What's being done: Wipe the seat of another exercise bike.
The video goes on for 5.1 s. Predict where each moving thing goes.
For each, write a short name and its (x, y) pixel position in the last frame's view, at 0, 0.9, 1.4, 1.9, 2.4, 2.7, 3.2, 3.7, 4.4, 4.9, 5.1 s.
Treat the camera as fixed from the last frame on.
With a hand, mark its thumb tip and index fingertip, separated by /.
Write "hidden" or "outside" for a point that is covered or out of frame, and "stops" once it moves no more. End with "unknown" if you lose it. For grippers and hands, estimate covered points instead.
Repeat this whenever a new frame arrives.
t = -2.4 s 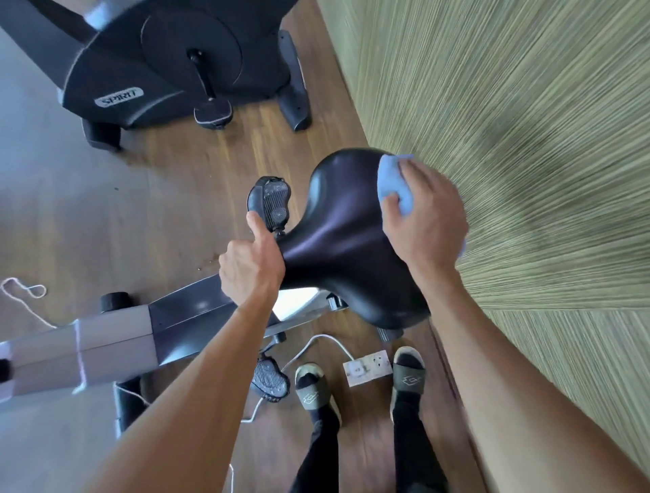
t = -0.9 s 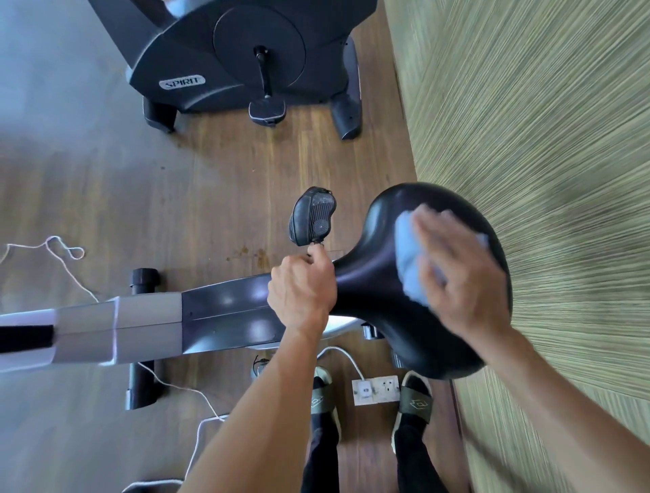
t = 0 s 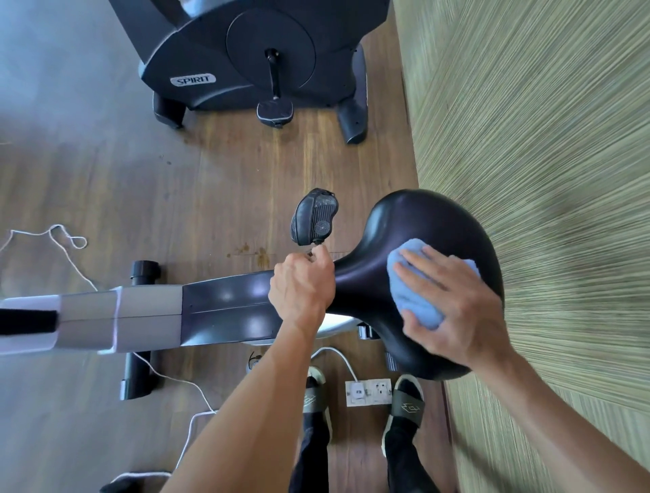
blue cleaning cloth: (418, 282) (373, 268) (492, 238) (449, 196) (352, 225) (281, 293) (292, 281) (350, 304) (374, 318) (366, 310) (422, 346)
left hand: (311, 245)/(313, 273) (312, 247)/(302, 268) (380, 196)/(374, 214) (380, 197)/(371, 220) (293, 249)/(309, 265) (251, 264)/(273, 270) (262, 261)/(277, 271) (294, 251)/(312, 268) (289, 252)/(290, 255) (293, 254)/(294, 257) (294, 256)/(297, 261)
right hand: (406, 301)/(401, 261) (364, 294)/(351, 262) (488, 236)/(492, 207) (441, 184)/(443, 200) (341, 232)/(344, 225) (271, 298)/(268, 289) (294, 293)/(280, 260) (347, 318)/(330, 284) (370, 328)/(371, 292) (350, 325)/(364, 287) (402, 353)/(427, 322)

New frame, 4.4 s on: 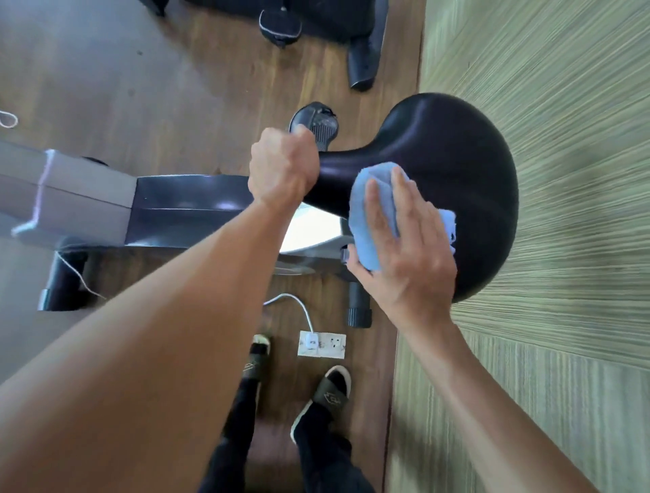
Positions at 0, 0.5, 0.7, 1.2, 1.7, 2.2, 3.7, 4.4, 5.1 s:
blue cleaning cloth: (381, 215) (373, 205) (426, 257) (495, 194) (481, 182) (486, 168) (485, 183) (512, 126) (312, 138)
left hand: (291, 125)/(287, 140) (295, 128)/(292, 142) (297, 130)/(295, 147) (293, 131)/(303, 157) (291, 133)/(307, 159) (290, 131)/(295, 154) (380, 51)/(386, 100) (425, 38)/(429, 113) (208, 34)/(263, 86)
right hand: (371, 229)/(385, 182) (349, 222)/(378, 174) (401, 264)/(439, 231) (491, 187)/(515, 155) (471, 188)/(485, 149) (479, 178)/(483, 134) (478, 191)/(493, 156) (517, 117)/(506, 106) (301, 130)/(312, 147)

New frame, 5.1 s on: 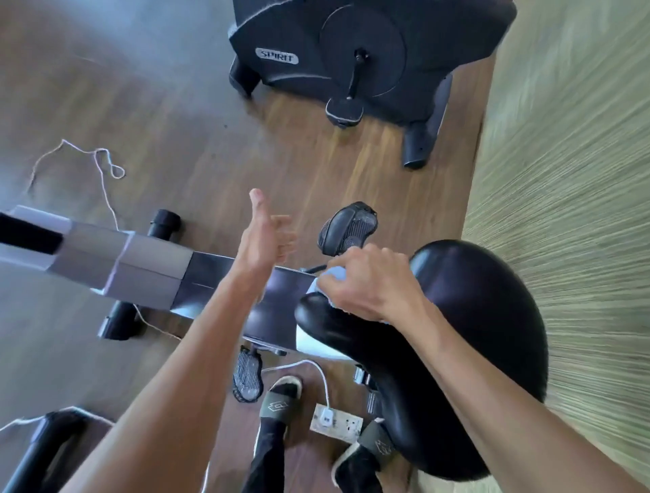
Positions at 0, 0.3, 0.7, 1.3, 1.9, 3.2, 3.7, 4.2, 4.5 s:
blue cleaning cloth: (331, 278) (354, 318) (339, 344) (431, 435) (412, 427) (440, 351) (398, 355) (403, 341) (527, 302)
left hand: (254, 190)/(297, 221) (255, 203)/(291, 231) (254, 232)/(280, 253) (351, 252)/(356, 280) (352, 287)/(357, 262) (423, 234)/(400, 268) (386, 228)/(388, 250) (394, 216)/(395, 240) (462, 255)/(459, 247)
right hand: (320, 276)/(331, 282) (352, 341)/(334, 296) (349, 368)/(317, 339) (418, 442)/(441, 401) (397, 432)/(420, 404) (421, 367)/(453, 329) (383, 382)/(393, 331) (393, 367)/(402, 321) (513, 308)/(542, 277)

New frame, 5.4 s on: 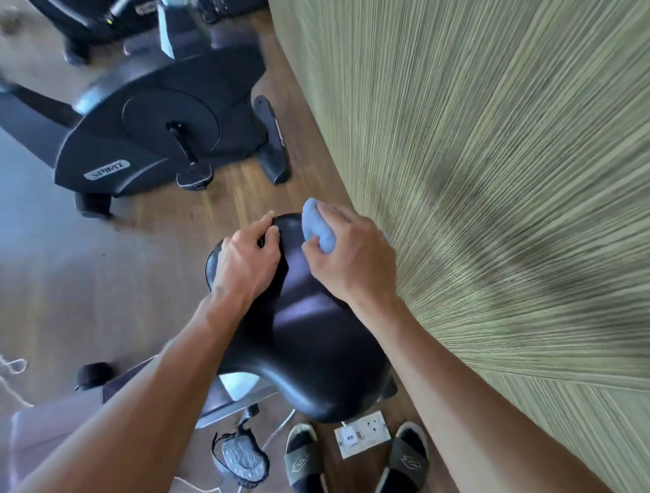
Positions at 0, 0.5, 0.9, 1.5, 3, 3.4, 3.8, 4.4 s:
blue cleaning cloth: (318, 226) (296, 213) (315, 228) (300, 385) (299, 260) (232, 274) (125, 346) hidden
left hand: (270, 228)/(271, 213) (267, 228)/(279, 216) (264, 230)/(269, 218) (257, 233)/(260, 230) (202, 256)/(204, 289) (108, 327)/(141, 339) (39, 344)/(79, 333) outside
right hand: (315, 240)/(317, 220) (293, 222)/(303, 225) (310, 238)/(307, 215) (277, 397)/(292, 359) (291, 268)/(299, 238) (225, 286)/(221, 264) (118, 352)/(117, 349) unknown

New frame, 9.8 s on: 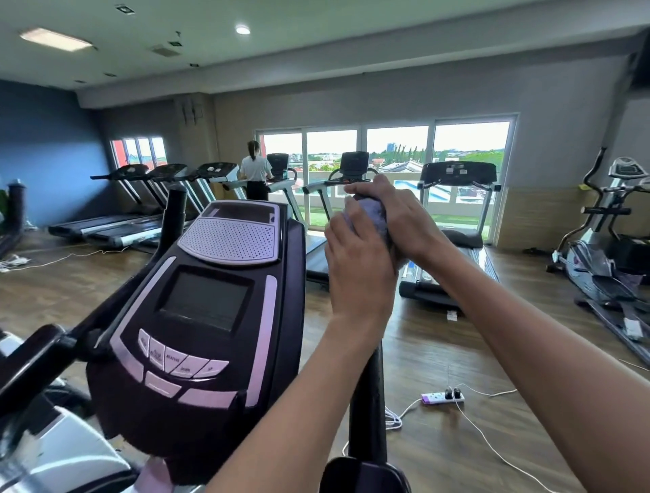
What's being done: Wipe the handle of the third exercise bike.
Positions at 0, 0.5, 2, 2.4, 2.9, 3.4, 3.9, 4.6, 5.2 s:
blue cleaning cloth: (370, 215) (382, 268) (351, 314) (343, 323) (379, 347) (387, 398) (393, 353) (398, 400) (392, 329)
left hand: (383, 245)/(343, 206) (388, 275)/(348, 244) (403, 332)/(350, 274) (422, 316)/(379, 261) (435, 363)/(435, 353) (430, 401)/(441, 386) (403, 319)/(352, 272) (399, 364)/(344, 318) (393, 309)/(336, 276)
right hand: (375, 173)/(343, 192) (378, 180)/(341, 194) (366, 207)/(371, 185) (386, 229)/(366, 236) (429, 232)/(393, 242) (398, 207)/(378, 210) (369, 206)/(360, 200) (365, 214)/(364, 198) (365, 211)/(364, 189)

